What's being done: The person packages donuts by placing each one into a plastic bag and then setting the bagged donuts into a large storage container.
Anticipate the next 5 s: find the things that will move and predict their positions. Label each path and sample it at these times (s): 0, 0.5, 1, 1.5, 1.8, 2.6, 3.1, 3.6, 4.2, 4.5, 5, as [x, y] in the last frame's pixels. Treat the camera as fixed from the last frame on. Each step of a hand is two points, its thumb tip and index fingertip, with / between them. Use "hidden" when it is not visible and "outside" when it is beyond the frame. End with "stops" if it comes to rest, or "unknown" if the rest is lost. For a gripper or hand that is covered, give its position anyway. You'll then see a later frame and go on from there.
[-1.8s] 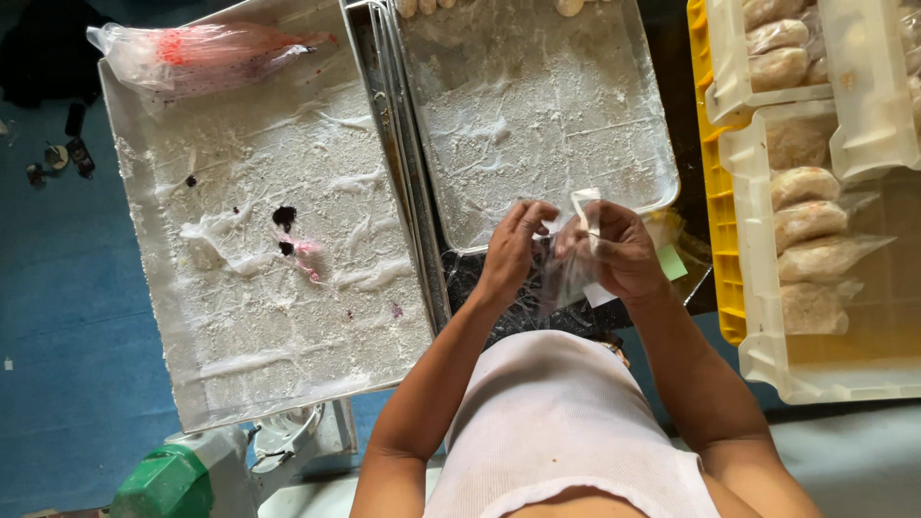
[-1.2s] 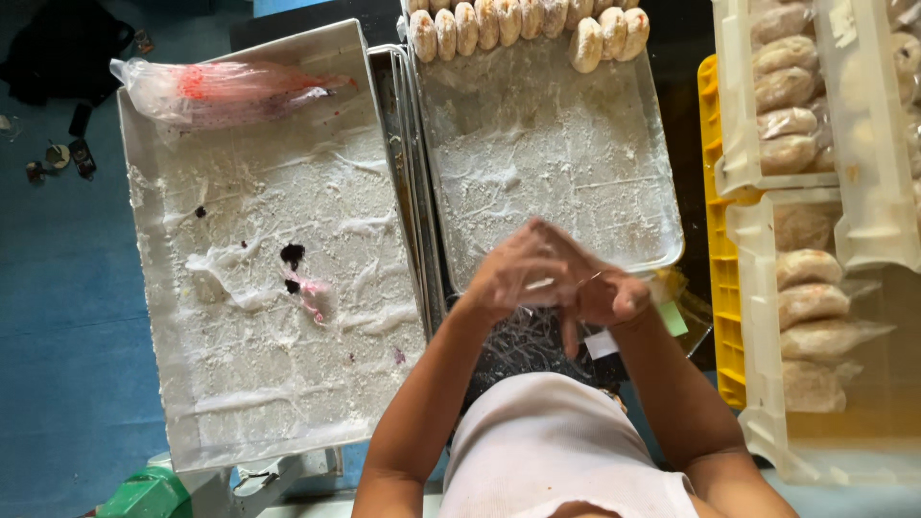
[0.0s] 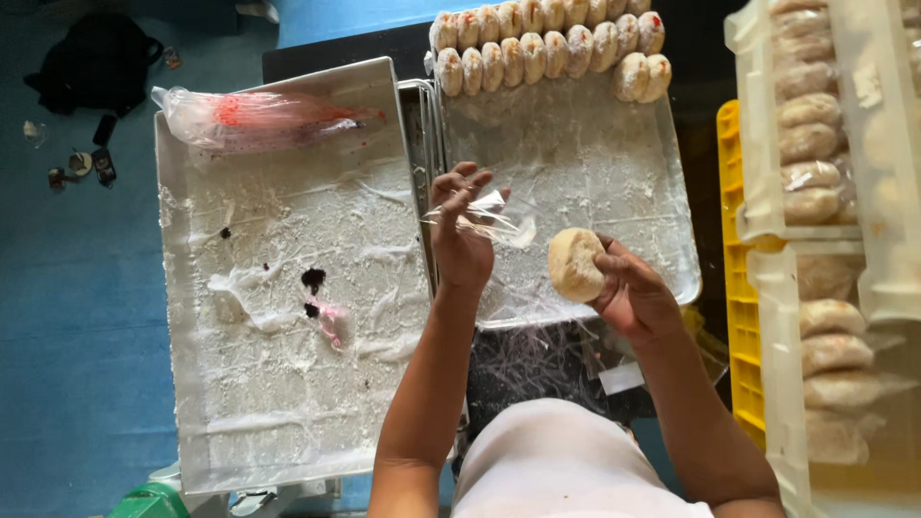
sugared donut: [576, 265] [611, 354] [613, 352] [602, 324] [597, 310] [574, 304] [571, 340] [573, 364] [548, 417] [460, 401] [525, 413]
clear plastic bag: [482, 219] [549, 299] [604, 350] [605, 327] [606, 323] [582, 313] [574, 344] [571, 352] [552, 402] [460, 391] [526, 404]
left hand: [467, 192]/[462, 192] [511, 318]/[522, 307] [510, 349]/[529, 326] [597, 336]/[564, 260] [609, 342]/[601, 296] [576, 304]/[577, 293] [552, 323]/[555, 305] [583, 376]/[563, 314] [554, 418]/[544, 376] [449, 409]/[436, 363] [517, 428]/[495, 368]
right hand: [598, 253]/[586, 232] [641, 354]/[620, 318] [644, 360]/[620, 325] [620, 335]/[640, 306] [618, 328]/[640, 295] [592, 323]/[610, 291] [607, 370]/[597, 368] [632, 335]/[609, 320] [541, 357]/[548, 351] [675, 336]/[665, 330] [567, 400]/[562, 382]

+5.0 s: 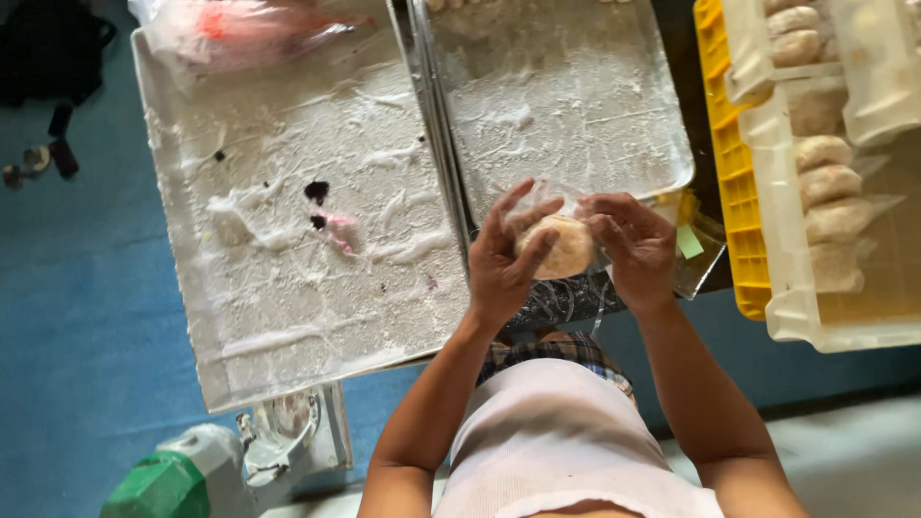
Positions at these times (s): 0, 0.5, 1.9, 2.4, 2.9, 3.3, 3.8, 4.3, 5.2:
sugared donut: [555, 248] [658, 269] [813, 304] [829, 280] stops
clear plastic bag: [555, 239] [661, 264] [817, 304] [836, 280] stops
clear plastic bag: hidden hidden hidden hidden hidden [655, 204] [709, 184] [727, 234] [598, 234]
donut in a clear bag: [836, 266] [836, 266] [821, 263] [826, 250] stops
left hand: [556, 235]/[528, 183] [652, 239]/[681, 222] [875, 238]/[856, 245] [781, 191]/[773, 185] [649, 202]/[645, 181] [656, 188]/[652, 190] [701, 171]/[705, 167] [742, 244]/[741, 233] [591, 187]/[593, 190]
right hand: [598, 214]/[590, 203] [754, 239]/[747, 239] [913, 301]/[919, 284] outside [815, 358]/[822, 354] [688, 334]/[695, 328] [665, 277]/[677, 263] [691, 250]/[711, 225] [691, 232]/[605, 205]

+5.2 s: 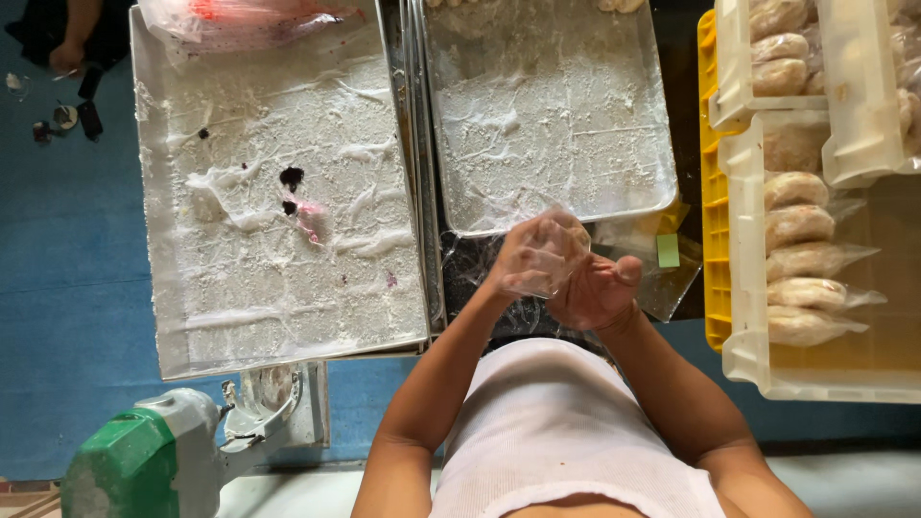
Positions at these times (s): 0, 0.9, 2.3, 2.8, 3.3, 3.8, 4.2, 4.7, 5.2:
sugared donut: [609, 4] outside [557, 131] [512, 163] [535, 219] [519, 277] [512, 301] [440, 277] [585, 281]
clear plastic bag: [548, 253] [451, 46] [553, 140] [516, 180] [537, 218] [533, 261] [523, 285] [450, 271] [586, 273]
left hand: [550, 204]/[551, 207] outside [562, 160]/[550, 119] [517, 150]/[525, 151] [482, 205]/[486, 161] [523, 260]/[507, 215] [518, 297]/[508, 254] [423, 263]/[406, 226] [581, 260]/[585, 219]
right hand: [634, 262]/[552, 225] outside [574, 144]/[577, 116] [547, 188]/[561, 150] [564, 195]/[557, 198] [519, 235]/[538, 217] [518, 236]/[511, 238] [559, 244]/[552, 234] [647, 251]/[644, 247]

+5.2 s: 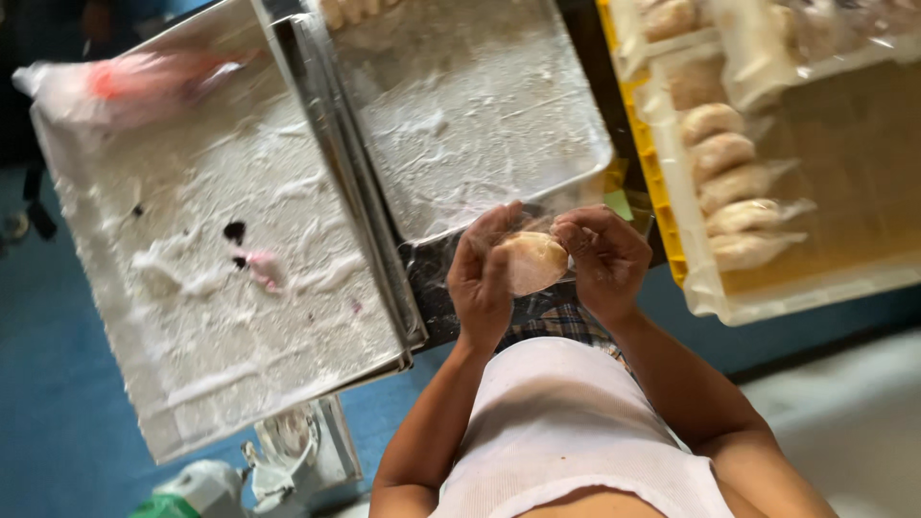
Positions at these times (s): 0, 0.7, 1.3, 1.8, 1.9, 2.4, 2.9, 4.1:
sugared donut: [530, 263] [685, 301] [752, 286] stops
clear plastic bag: [532, 255] [688, 300] [758, 285] stops
left hand: [502, 249]/[498, 209] [693, 253]/[704, 274] [736, 241]/[741, 232] [646, 232]/[654, 228] [625, 232]/[632, 228] [546, 236]/[552, 229] [562, 175]/[547, 151] [578, 219]/[584, 213]
right hand: [564, 224]/[561, 221] [829, 266]/[816, 276] [881, 240]/[902, 220] [821, 182]/[852, 165] [831, 175]/[826, 153] [819, 127]/[790, 127] [580, 314]/[577, 297] [596, 255]/[617, 218]

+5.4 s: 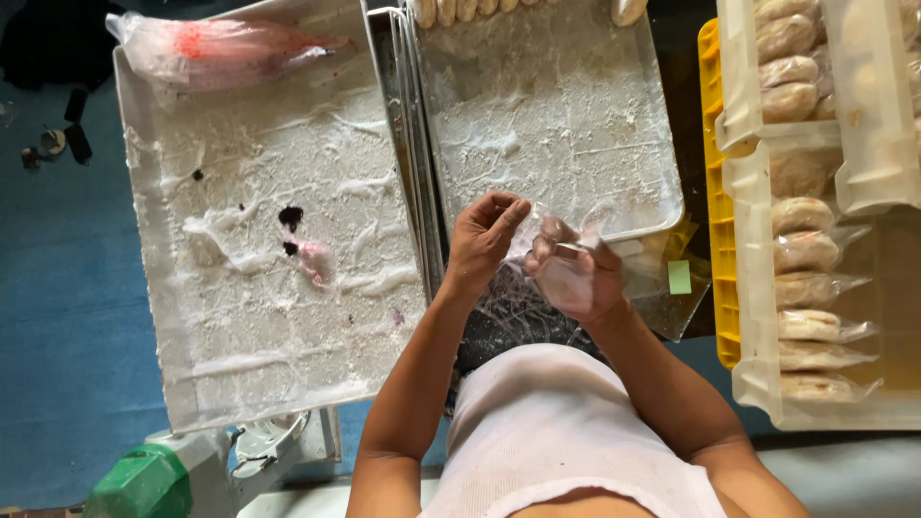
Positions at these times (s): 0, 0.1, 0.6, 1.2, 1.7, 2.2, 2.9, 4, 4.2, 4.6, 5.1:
sugared donut: [629, 10] [629, 10] [629, 10] [611, 9] [544, 154] [559, 223] [543, 198] [528, 287] [520, 314] [509, 329] [469, 316]
clear plastic bag: [554, 262] [528, 242] [499, 124] [423, 49] [497, 137] [562, 229] [551, 211] [533, 273] [529, 295] [513, 316] [475, 306]
left hand: [535, 201]/[533, 206] [538, 208]/[539, 203] [474, 49]/[464, 54] [372, 13]/[371, 24] [457, 86]/[456, 84] [525, 225]/[513, 171] [547, 208]/[530, 169] [540, 297]/[503, 233] [534, 313]/[505, 260] [528, 352]/[498, 303] [459, 326]/[440, 283]
right hand: [588, 231]/[554, 235] [583, 234]/[541, 218] [488, 141]/[467, 56] [602, 6]/outside [571, 143]/[551, 133] [589, 234]/[588, 195] [560, 228]/[583, 192] [562, 254]/[558, 261] [547, 287]/[551, 279] [513, 282]/[504, 289] [535, 283]/[529, 265]

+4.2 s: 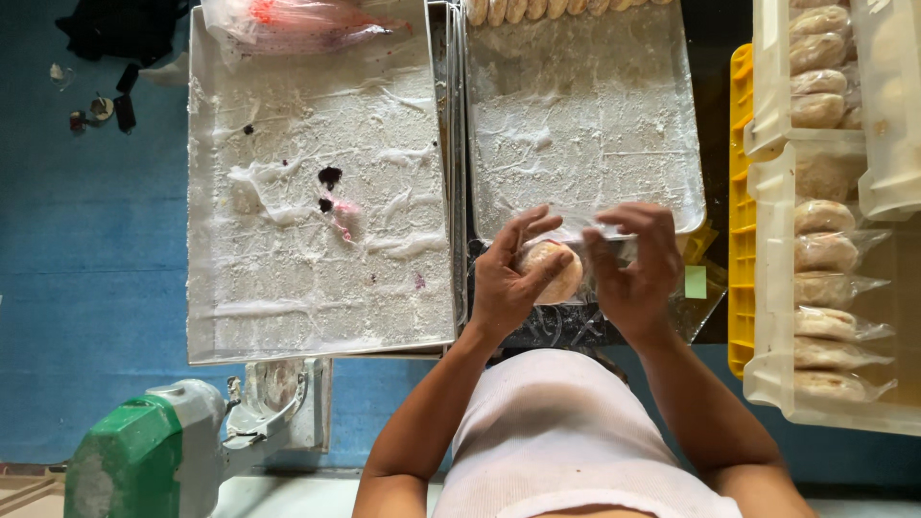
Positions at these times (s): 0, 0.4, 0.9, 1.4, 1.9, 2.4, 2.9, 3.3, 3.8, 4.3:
sugared donut: [551, 272] [536, 292] [498, 273] [617, 282] [766, 355] outside outside stops
clear plastic bag: [561, 256] [542, 277] [507, 263] [617, 280] [759, 352] outside outside stops
clear plastic bag: hidden hidden hidden hidden hidden hidden hidden hidden [668, 244] [735, 265]
left hand: [570, 258]/[547, 207] [560, 298]/[538, 245] [497, 263]/[482, 225] [593, 248]/[622, 229] [777, 312]/[769, 323] outside [736, 265]/[728, 241] [675, 236]/[658, 209] [671, 224]/[668, 223] [711, 259]/[741, 261]
right hand: [590, 224]/[594, 216] [553, 228]/[545, 232] [568, 246]/[564, 229] [680, 260]/[677, 259] [891, 359]/[884, 360] outside outside outside [910, 418]/outside [752, 315]/[790, 284]

